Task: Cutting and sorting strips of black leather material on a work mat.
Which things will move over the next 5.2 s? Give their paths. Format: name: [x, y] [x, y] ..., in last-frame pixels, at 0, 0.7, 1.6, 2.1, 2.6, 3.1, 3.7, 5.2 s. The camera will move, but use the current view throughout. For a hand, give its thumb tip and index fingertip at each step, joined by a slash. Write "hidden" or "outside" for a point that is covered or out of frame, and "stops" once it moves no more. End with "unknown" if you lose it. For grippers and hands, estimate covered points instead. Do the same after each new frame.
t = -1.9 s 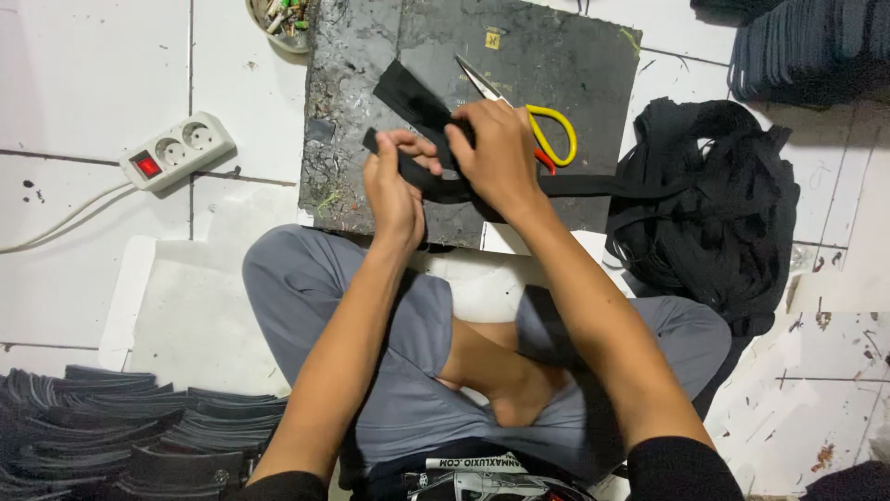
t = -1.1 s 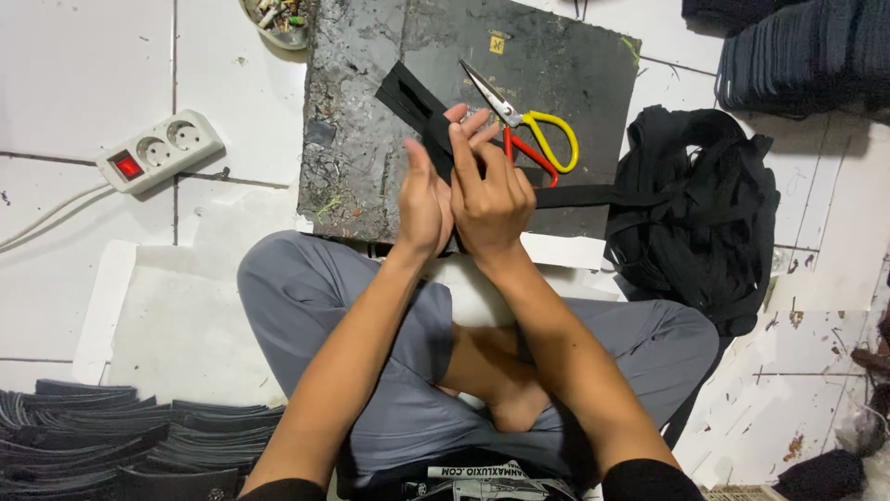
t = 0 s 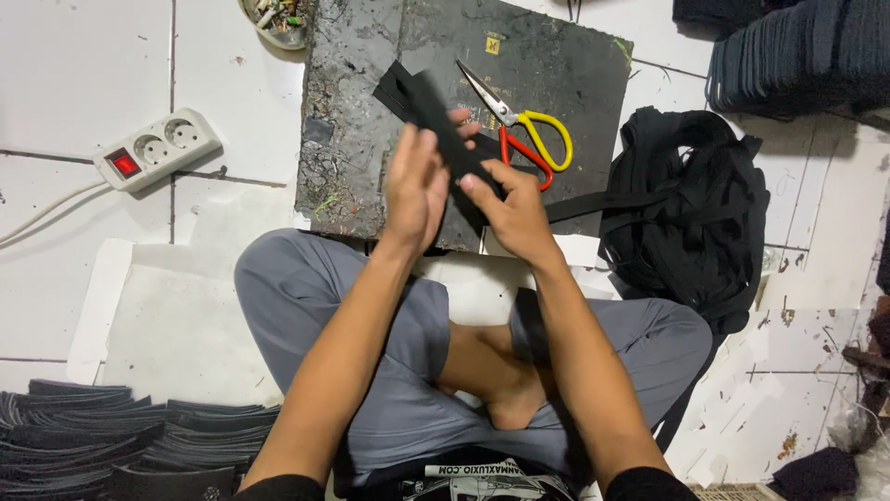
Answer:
long black strip: [459, 160] [451, 164] [457, 163] [468, 165] [467, 173] [487, 178] [489, 193] [489, 218]
left hand: [411, 131]/[437, 113] [408, 126]/[449, 102] [428, 137]/[452, 106] [448, 141]/[458, 126] [445, 153]/[459, 136] [459, 180]/[459, 151] [470, 166]/[483, 163] [433, 183]/[456, 166]
right hand: [467, 182]/[463, 179] [468, 185]/[470, 198] [479, 177]/[483, 194] [484, 177]/[486, 189] [489, 179]/[493, 178] [504, 188]/[505, 185] [510, 206]/[511, 199] [495, 252]/[478, 243]

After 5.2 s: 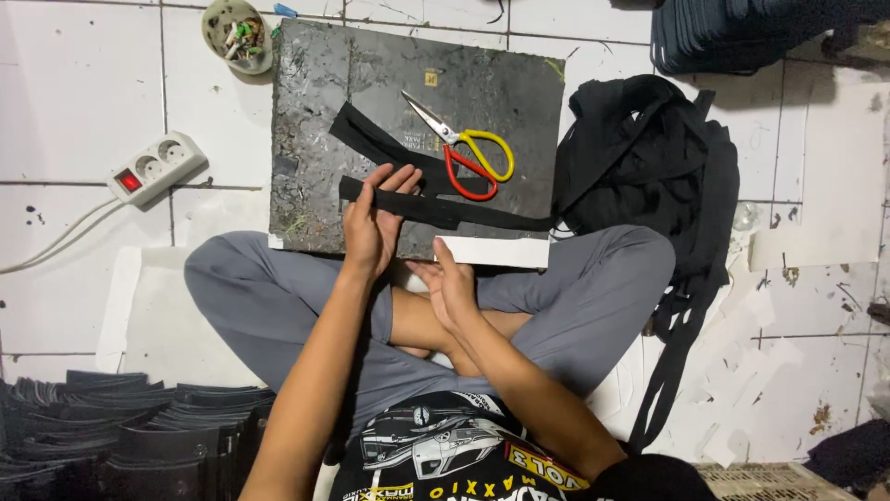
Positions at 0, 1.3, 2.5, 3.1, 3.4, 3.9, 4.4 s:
long black strip: [424, 209] [409, 195] [410, 187] stops
left hand: [365, 181]/[389, 165] [355, 171]/[374, 150] [368, 171]/[391, 169] [371, 171]/[390, 166] [368, 171]/[387, 168] [364, 172]/[382, 169] [361, 171]/[379, 177]
right hand: [439, 241]/[427, 235] [431, 199]/[430, 188] [439, 192]/[440, 181] [442, 199]/[442, 185] [446, 204]/[442, 186] [456, 199]/[452, 193] [459, 201]/[455, 184]

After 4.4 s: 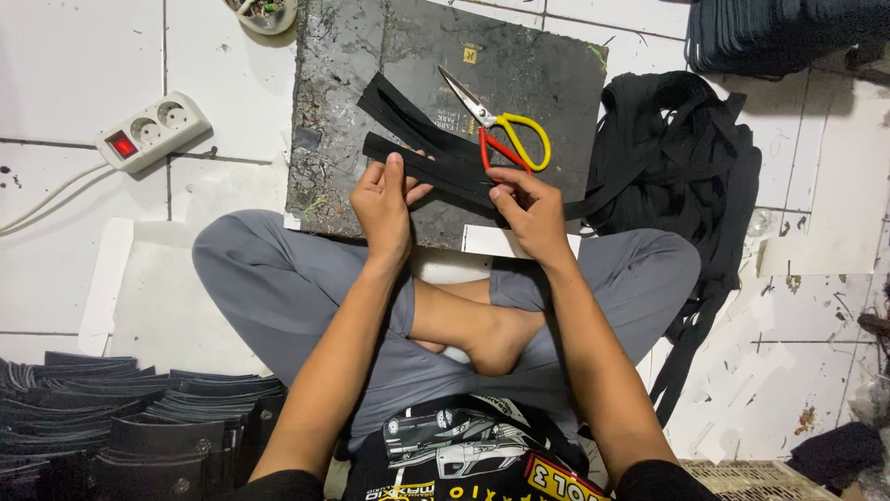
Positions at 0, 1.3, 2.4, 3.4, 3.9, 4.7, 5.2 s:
scissors with red and yellow handles: [491, 122] [493, 127] [478, 277] [468, 238] stops
long black strip: [448, 178] [487, 196] [496, 180] [477, 169] [469, 168] [469, 183] [466, 184]
left hand: [393, 155]/[410, 162] [465, 198]/[458, 191] [462, 187]/[453, 184] [447, 179]/[439, 174] stops
right hand: [494, 193]/[491, 174] [502, 162]/[504, 141] [470, 289]/[466, 278] [454, 248]/[452, 242] [449, 246]/[450, 238] stops

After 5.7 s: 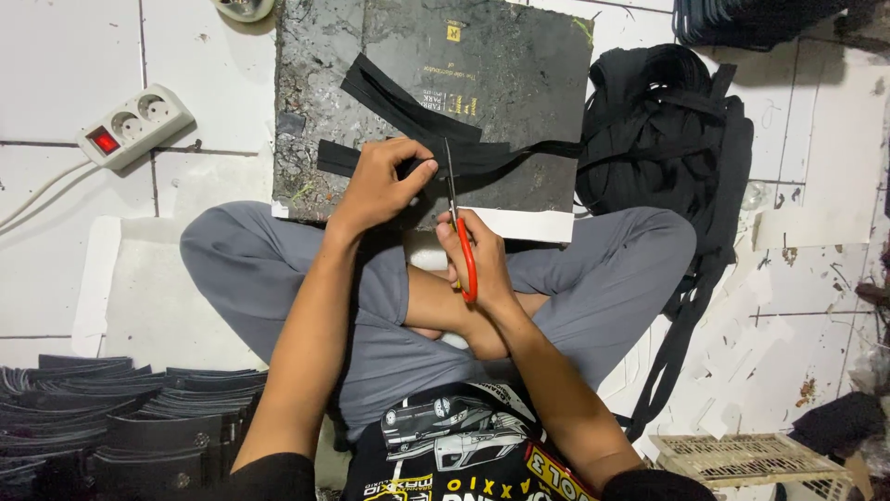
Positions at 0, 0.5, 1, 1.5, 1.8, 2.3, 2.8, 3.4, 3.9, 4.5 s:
scissors with red and yellow handles: [456, 218] [454, 218] [455, 215] [456, 213] [456, 214] [472, 215] [503, 125] [484, 78] stops
long black strip: [452, 161] [448, 159] [451, 162] [452, 170] [452, 167] [483, 140] [483, 140] [462, 135] [469, 145] [426, 144]
short black strip: hidden hidden hidden hidden hidden [337, 164] [318, 135] [318, 125] [310, 124] [310, 124]
left hand: [431, 165]/[425, 161] [430, 163]/[424, 156] [433, 170]/[425, 165] [435, 172]/[428, 168] [434, 171]/[428, 168] [430, 165]/[421, 163] [423, 155]/[421, 144] [421, 148]/[411, 138] [397, 120]/[393, 118] [419, 138]/[425, 143]
right hand: [441, 226]/[440, 223] [441, 225]/[439, 228] [439, 222]/[441, 225] [440, 220]/[439, 225] [442, 222]/[444, 233] [452, 223]/[455, 226] [492, 146]/[517, 117] [471, 143]/[473, 126] [482, 140]/[486, 130] [453, 151]/[438, 152]

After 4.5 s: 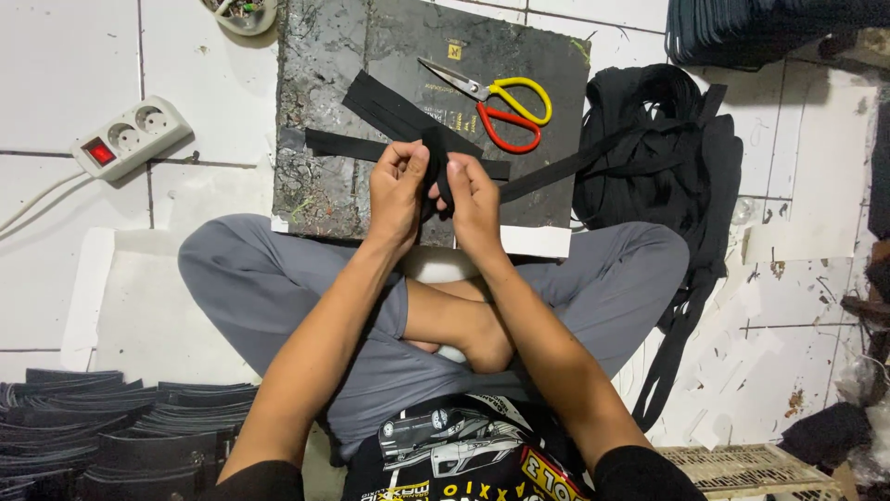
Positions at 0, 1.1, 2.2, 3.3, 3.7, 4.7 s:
long black strip: [438, 160] [424, 183] [415, 172] stops
left hand: [422, 150]/[427, 155] [404, 139]/[412, 146] [347, 126]/[355, 134] [339, 132]/[354, 137] [343, 137]/[363, 134] [335, 130]/[348, 126]
right hand: [455, 164]/[439, 164] [424, 207]/[436, 202] [445, 199]/[452, 195] [459, 192]/[445, 170] [469, 190]/[452, 181] [452, 194]/[460, 191]

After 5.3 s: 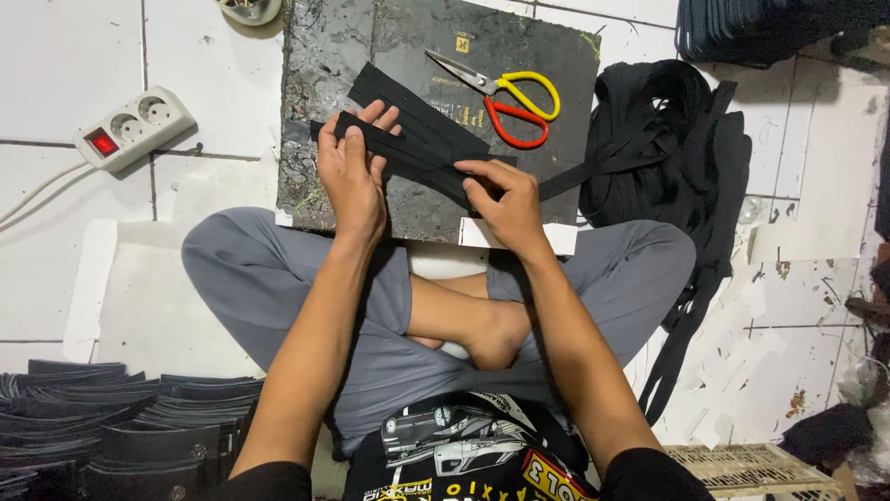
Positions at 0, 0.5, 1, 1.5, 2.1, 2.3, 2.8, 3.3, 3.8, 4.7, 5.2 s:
left hand: [351, 126]/[353, 111] [367, 128]/[356, 108] [363, 127]/[354, 109] [362, 128]/[352, 107] [364, 126]/[353, 106] [360, 125]/[356, 108] [360, 127]/[358, 108] [355, 127]/[355, 110] [337, 122]/[328, 100] [338, 120]/[327, 95] [336, 120]/[322, 95]
right hand: [468, 183]/[461, 165] [467, 181]/[459, 165] [470, 179]/[464, 168] [467, 182]/[474, 181] [471, 182]/[476, 165] [469, 183]/[474, 166] [471, 183]/[474, 166] [472, 184]/[475, 165] [470, 183]/[471, 160] stops

